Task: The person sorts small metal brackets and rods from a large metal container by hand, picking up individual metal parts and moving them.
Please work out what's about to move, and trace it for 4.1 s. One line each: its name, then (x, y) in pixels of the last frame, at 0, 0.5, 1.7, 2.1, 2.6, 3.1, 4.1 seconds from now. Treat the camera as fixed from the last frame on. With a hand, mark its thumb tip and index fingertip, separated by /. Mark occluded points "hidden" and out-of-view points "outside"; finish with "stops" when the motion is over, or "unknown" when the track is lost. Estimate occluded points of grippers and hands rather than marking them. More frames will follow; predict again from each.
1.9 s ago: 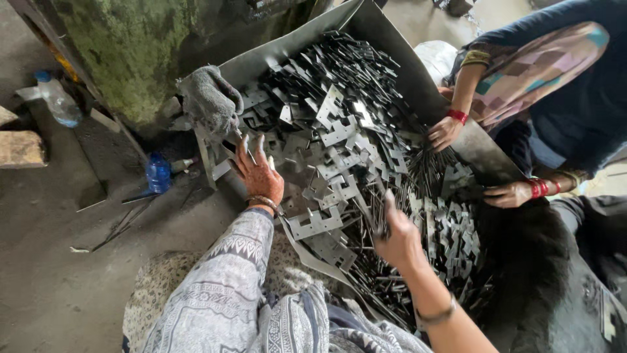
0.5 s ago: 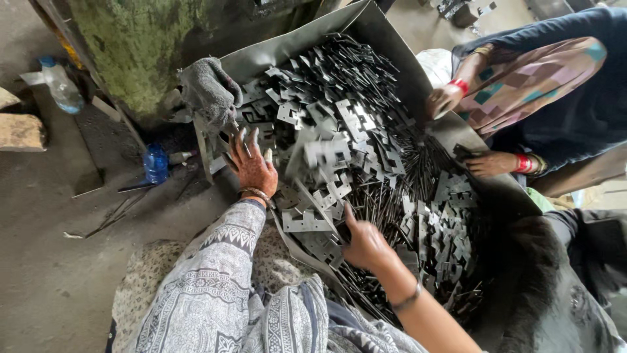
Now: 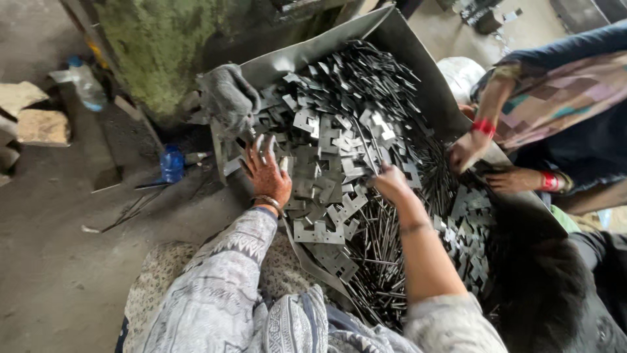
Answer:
U-shaped metal rod: (368, 147) (339, 185) (307, 159) stops
notched steel hinge leaf: hidden hidden hidden (353, 246) (341, 217) (330, 208) (401, 279)
notched steel hinge leaf: hidden hidden hidden (414, 314) (418, 304) (353, 247) (412, 277)
left hand: (285, 163)/(270, 135) (285, 165)/(275, 135) (294, 211)/(301, 204) (343, 219)/(350, 214) (313, 205)/(316, 199) (294, 206)/(303, 169) (371, 298)/(387, 250)
right hand: (366, 180)/(381, 161) (347, 220)/(355, 187) (423, 284)/(435, 256) (389, 321)/(410, 289) (420, 317)/(422, 290) (370, 263)/(358, 243) (419, 298)/(420, 271)

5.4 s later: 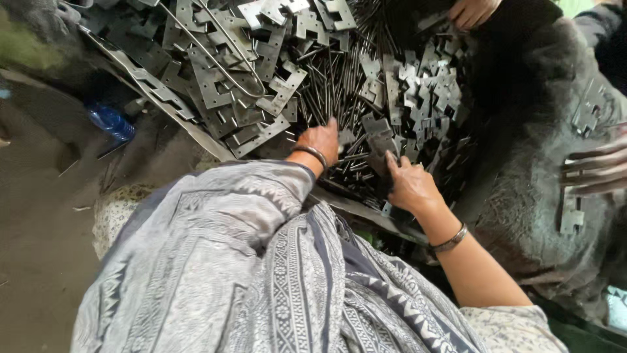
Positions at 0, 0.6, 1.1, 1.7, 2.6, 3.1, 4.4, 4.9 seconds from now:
notched steel hinge leaf: hidden (315, 103) (309, 142) (379, 139) (569, 194) (569, 194) hidden hidden
notched steel hinge leaf: (386, 157) (385, 168) (397, 141) (389, 144) (570, 197) hidden hidden hidden
notched steel hinge leaf: hidden hidden hidden hidden (262, 140) (280, 115) (338, 117) (290, 110)
notched steel hinge leaf: hidden hidden hidden hidden hidden (401, 145) (445, 157) (420, 150)
left hand: (332, 143)/(329, 124) (315, 108)/(315, 98) (310, 123)/(319, 126) (377, 148)/(358, 121) (252, 114)/(243, 96) (274, 124)/(265, 101) (338, 116)/(334, 113) (305, 102)/(305, 113)
right hand: (395, 196)/(391, 150) (394, 194)/(398, 156) (410, 158)/(414, 129) (402, 171)/(395, 145) (464, 167)/(482, 152) (389, 169)/(410, 140) (454, 154)/(451, 140) (411, 160)/(416, 132)

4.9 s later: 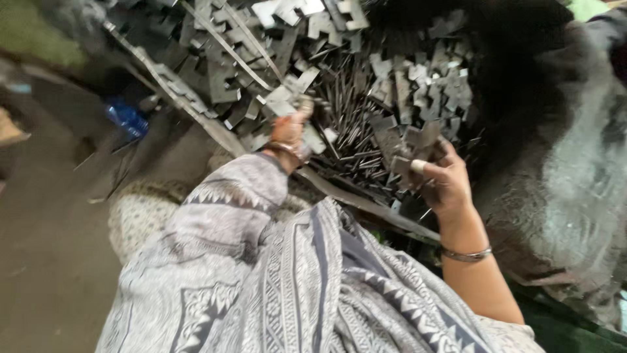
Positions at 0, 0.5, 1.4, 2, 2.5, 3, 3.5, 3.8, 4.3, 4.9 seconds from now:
notched steel hinge leaf: (296, 116) (375, 145) (562, 195) (562, 195) (562, 195) (562, 195) hidden hidden hidden hidden
notched steel hinge leaf: (423, 155) (384, 155) (572, 199) (572, 199) (572, 199) (572, 199) hidden hidden hidden hidden
notched steel hinge leaf: hidden hidden (286, 115) (294, 106) (249, 110) (335, 156) (432, 137) (604, 180) (565, 190) hidden
notched steel hinge leaf: hidden hidden hidden (417, 124) (366, 153) (400, 152) (441, 136) (611, 185) (575, 195) hidden
notched steel hinge leaf: hidden hidden hidden hidden hidden hidden hidden hidden (321, 116) (254, 96)
left hand: (310, 108)/(311, 118) (386, 156)/(380, 150) (309, 135)/(304, 114) (266, 93)/(273, 92) (229, 91)/(248, 88) (329, 120)/(339, 125) (348, 164)/(329, 132) (284, 137)/(282, 124) (312, 117)/(311, 118) (279, 110)/(279, 107)
right hand: (416, 165)/(421, 137) (391, 181)/(389, 145) (397, 158)/(417, 123) (411, 139)/(412, 121) (388, 158)/(373, 144) (395, 175)/(400, 145) (451, 163)/(446, 144) (582, 188)/(609, 169) (407, 162)/(424, 145) (398, 135)/(404, 121)

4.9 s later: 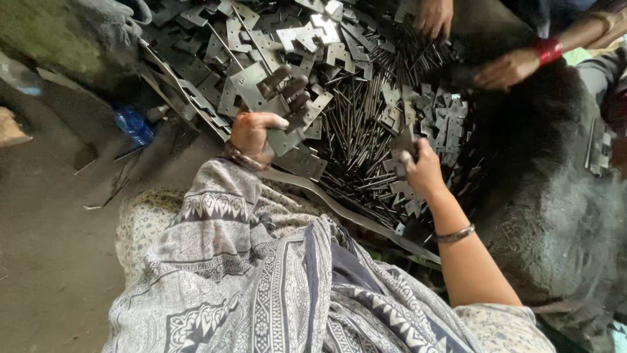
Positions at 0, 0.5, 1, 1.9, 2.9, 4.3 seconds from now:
notched steel hinge leaf: (265, 106) (255, 122) (249, 123) (347, 161) (560, 207) (554, 213)
notched steel hinge leaf: (404, 149) (342, 120) (339, 120) (361, 180) (570, 210) (563, 216)
notched steel hinge leaf: hidden hidden hidden hidden (306, 161) (237, 106)
left hand: (289, 121)/(288, 118) (268, 109)/(271, 102) (264, 109)/(266, 109) (359, 146)/(369, 155) (294, 163)/(310, 138) (248, 97)/(248, 94)
right hand: (402, 154)/(408, 142) (351, 137)/(351, 115) (347, 141)/(352, 125) (364, 191)/(364, 163) (554, 216)/(578, 209) (348, 134)/(361, 114)

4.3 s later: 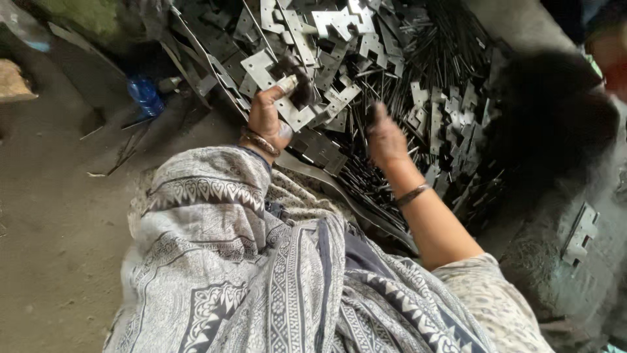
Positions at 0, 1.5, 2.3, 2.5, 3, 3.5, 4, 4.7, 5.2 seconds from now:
notched steel hinge leaf: (277, 90) (540, 190) (607, 253) (607, 253) (607, 253) (607, 253) hidden hidden hidden
notched steel hinge leaf: hidden (545, 193) (612, 258) (612, 258) (612, 258) (612, 258) hidden hidden hidden
notched steel hinge leaf: hidden hidden (329, 105) (305, 75) (389, 189) (392, 164) (367, 174) (515, 181) (592, 227)
notched steel hinge leaf: hidden hidden hidden (434, 192) (493, 167) (456, 198) (418, 174) (527, 187) (600, 232)
left hand: (281, 86)/(280, 83) (336, 161)/(345, 134) (306, 74)/(299, 62) (284, 60)/(284, 52) (374, 195)/(383, 183) (377, 173)/(378, 165) (366, 154)/(382, 153) (298, 138)/(291, 128) (296, 149)/(291, 133)
right hand: (371, 133)/(386, 115) (536, 208)/(542, 187) (421, 203)/(435, 170) (422, 202)/(425, 173) (486, 195)/(497, 189) (459, 214)/(456, 199) (414, 183)/(414, 155) (511, 210)/(516, 193) (547, 226)/(569, 220)

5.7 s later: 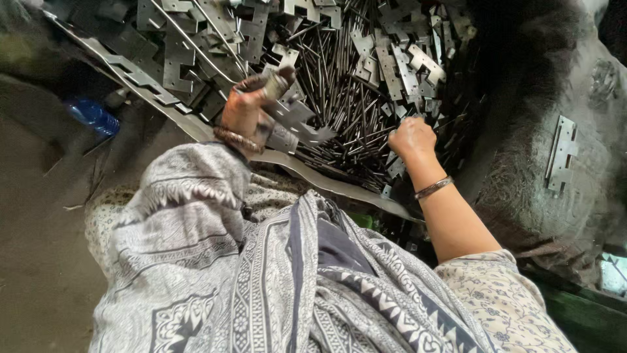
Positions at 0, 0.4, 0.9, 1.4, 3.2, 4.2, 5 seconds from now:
notched steel hinge leaf: (292, 113) (309, 100) (360, 147) (316, 136) (575, 194) stops
notched steel hinge leaf: hidden hidden (424, 140) (397, 128) (585, 195) (585, 195) hidden
notched steel hinge leaf: hidden hidden hidden hidden (259, 58) (303, 108) (346, 145)
notched steel hinge leaf: hidden hidden hidden hidden (389, 171) (393, 159) (362, 161)
left hand: (277, 90)/(277, 90) (327, 93)/(324, 82) (353, 144)/(355, 141) (320, 119)/(328, 121) (278, 88)/(270, 88) (313, 119)/(312, 116) (355, 127)/(364, 140)
right hand: (392, 130)/(408, 128) (398, 127)/(411, 126) (445, 136)/(449, 128) (391, 131)/(400, 96) (397, 166)/(398, 161) (409, 167)/(413, 142) (358, 174)/(360, 140)

